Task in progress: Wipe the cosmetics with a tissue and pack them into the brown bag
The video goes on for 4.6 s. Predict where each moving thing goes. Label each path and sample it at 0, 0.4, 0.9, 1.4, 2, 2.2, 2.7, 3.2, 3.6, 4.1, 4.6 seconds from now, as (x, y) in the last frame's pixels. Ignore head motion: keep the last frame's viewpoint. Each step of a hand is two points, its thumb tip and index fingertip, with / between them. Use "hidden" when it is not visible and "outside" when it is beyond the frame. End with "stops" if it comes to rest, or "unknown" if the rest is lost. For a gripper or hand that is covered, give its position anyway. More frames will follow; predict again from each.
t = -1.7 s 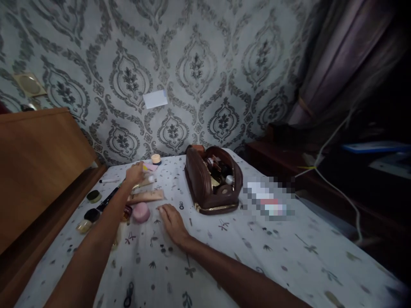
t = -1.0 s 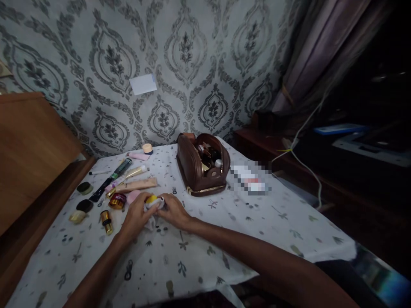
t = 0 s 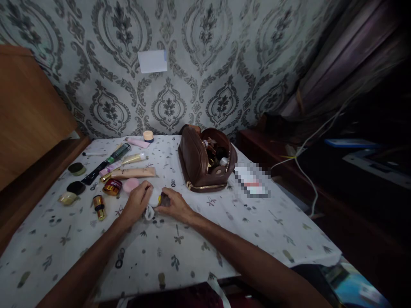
white tissue: (149, 212) (152, 204) (161, 208) (157, 219) (155, 214) (161, 216) (160, 215) (145, 212) (162, 219) stops
small jar with yellow cap: (161, 199) (159, 199) (167, 190) (164, 198) (164, 195) (162, 193) (164, 195) (166, 193) stops
left hand: (152, 187)/(152, 192) (151, 189)/(155, 190) (165, 203)/(163, 183) (160, 201)/(159, 200) (157, 192)/(161, 195) (162, 202)/(164, 192) (157, 193)/(157, 201) (155, 188)/(156, 186) (166, 201)/(165, 186) (159, 205)/(164, 185) (160, 201)/(162, 186)
right hand: (152, 209)/(155, 197) (151, 208)/(153, 193) (160, 193)/(160, 188) (159, 199)/(157, 185) (162, 199)/(159, 183) (163, 195)/(161, 184) (158, 204)/(156, 191) (161, 214)/(154, 185) (162, 198)/(163, 182) (160, 199)/(161, 188) (163, 198)/(165, 182)

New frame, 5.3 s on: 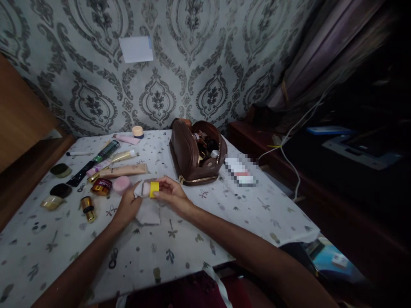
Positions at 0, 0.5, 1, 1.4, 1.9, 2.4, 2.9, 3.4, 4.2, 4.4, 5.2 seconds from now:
white tissue: (148, 210) (150, 200) (145, 201) (143, 195) (142, 197) (148, 194) (145, 203) (150, 196) (148, 195) (148, 195) (170, 191)
small jar with yellow cap: (151, 189) (154, 187) (152, 195) (152, 194) (151, 196) (157, 189) (151, 192) (159, 190) (158, 188) (157, 189) (186, 186)
left hand: (148, 193)/(151, 187) (143, 179)/(152, 177) (148, 191)/(150, 182) (149, 188)/(147, 184) (148, 186)/(144, 186) (159, 199)/(156, 182) (147, 184)/(149, 183) (159, 200)/(159, 182) (155, 193)/(157, 182) (156, 196)/(157, 181) (173, 174)/(166, 184)
right hand: (153, 194)/(156, 184) (152, 194)/(156, 183) (151, 204)/(149, 182) (150, 202)/(148, 186) (149, 204)/(146, 189) (153, 192)/(156, 189) (151, 200)/(148, 184) (152, 191)/(160, 191) (152, 192)/(160, 190) (154, 189)/(158, 189) (185, 193)/(189, 183)

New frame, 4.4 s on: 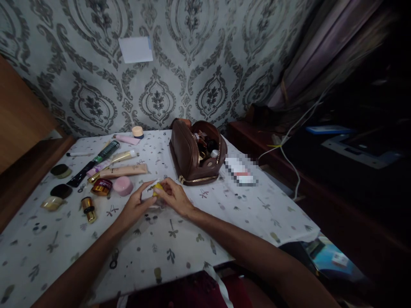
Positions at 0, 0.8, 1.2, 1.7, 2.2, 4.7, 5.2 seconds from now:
white tissue: (148, 195) (170, 191) (196, 162) (192, 165) (194, 166) (197, 161) (169, 197)
small jar with yellow cap: (157, 189) (186, 186) (241, 138) (216, 135) hidden hidden hidden
left hand: (156, 196)/(157, 181) (174, 174)/(167, 184) (187, 163)/(200, 151) (183, 166)/(199, 153) (178, 171)/(199, 149) (189, 163)/(204, 147) (159, 200)/(171, 189)
right hand: (155, 189)/(158, 189) (185, 193)/(189, 183) (244, 139)/(244, 135) (214, 141)/(214, 132) (201, 155)/(204, 153) unknown

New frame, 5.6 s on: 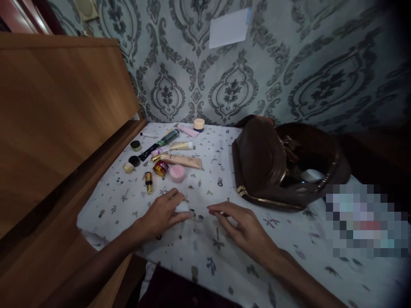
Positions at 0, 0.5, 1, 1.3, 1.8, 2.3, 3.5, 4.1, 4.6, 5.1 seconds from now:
white tissue: (182, 208) (153, 184) (150, 183) (151, 188) (151, 179) (150, 160) (139, 159) (167, 191) (244, 215) hidden
pink tube with purple print: (160, 151) (160, 151) (160, 151) (160, 151) (160, 151) (160, 151) (150, 153) (181, 179) (293, 193) (373, 153)
small gold and black bottle: (148, 181) (150, 187) (153, 194) (161, 193) stops
left hand: (188, 210)/(185, 205) (151, 177)/(152, 168) (152, 174)/(150, 179) (153, 175)/(152, 182) (150, 167)/(153, 168) (157, 153)/(154, 151) (141, 150)/(138, 149) (178, 179)/(175, 172) (257, 199)/(261, 191) (296, 217)/(300, 191)
right hand: (216, 212)/(205, 211) (173, 210)/(166, 212) (175, 210)/(170, 211) (176, 215)/(169, 199) (178, 213)/(171, 196) (179, 214)/(171, 201) (178, 213)/(170, 208) (186, 206)/(186, 185) (287, 198)/(293, 191) (377, 152)/outside

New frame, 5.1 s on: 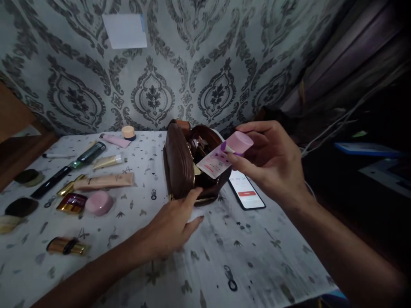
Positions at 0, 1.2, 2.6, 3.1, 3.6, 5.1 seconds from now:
pink tube with purple print: (225, 154) (207, 172) stops
right hand: (223, 156)/(239, 136) (206, 174)/(209, 170) (211, 173)/(208, 169) (209, 169)/(204, 166) (203, 170)/(209, 169) (210, 165)/(209, 168)

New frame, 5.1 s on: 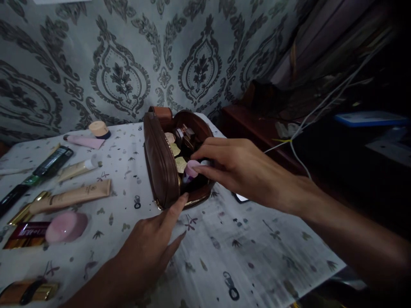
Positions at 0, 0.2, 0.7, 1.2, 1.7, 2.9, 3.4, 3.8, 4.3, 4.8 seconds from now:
white tissue: hidden hidden (168, 230) (93, 298) outside (70, 259) (67, 275) (53, 286) (68, 296) (87, 267)
small gold and black bottle: (26, 293) (26, 293) (26, 293) (26, 293) (33, 290) (114, 223) (113, 225) (110, 242) (110, 229) (120, 224)
left hand: (182, 231)/(189, 193) (182, 230)/(189, 192) (172, 227)/(185, 200) (99, 273)/(110, 259) outside (69, 238)/(78, 233) (70, 262)/(76, 230) (58, 264)/(61, 282) (60, 267)/(97, 246) (94, 263)/(105, 234)
right hand: (194, 166)/(194, 168) (208, 185)/(202, 184) (215, 200)/(200, 191) (208, 218)/(195, 210) (118, 292)/(111, 290) (69, 281)/(85, 242) (72, 273)/(87, 254) (85, 279)/(88, 270) (61, 294)/(89, 240) (77, 267)/(92, 231)

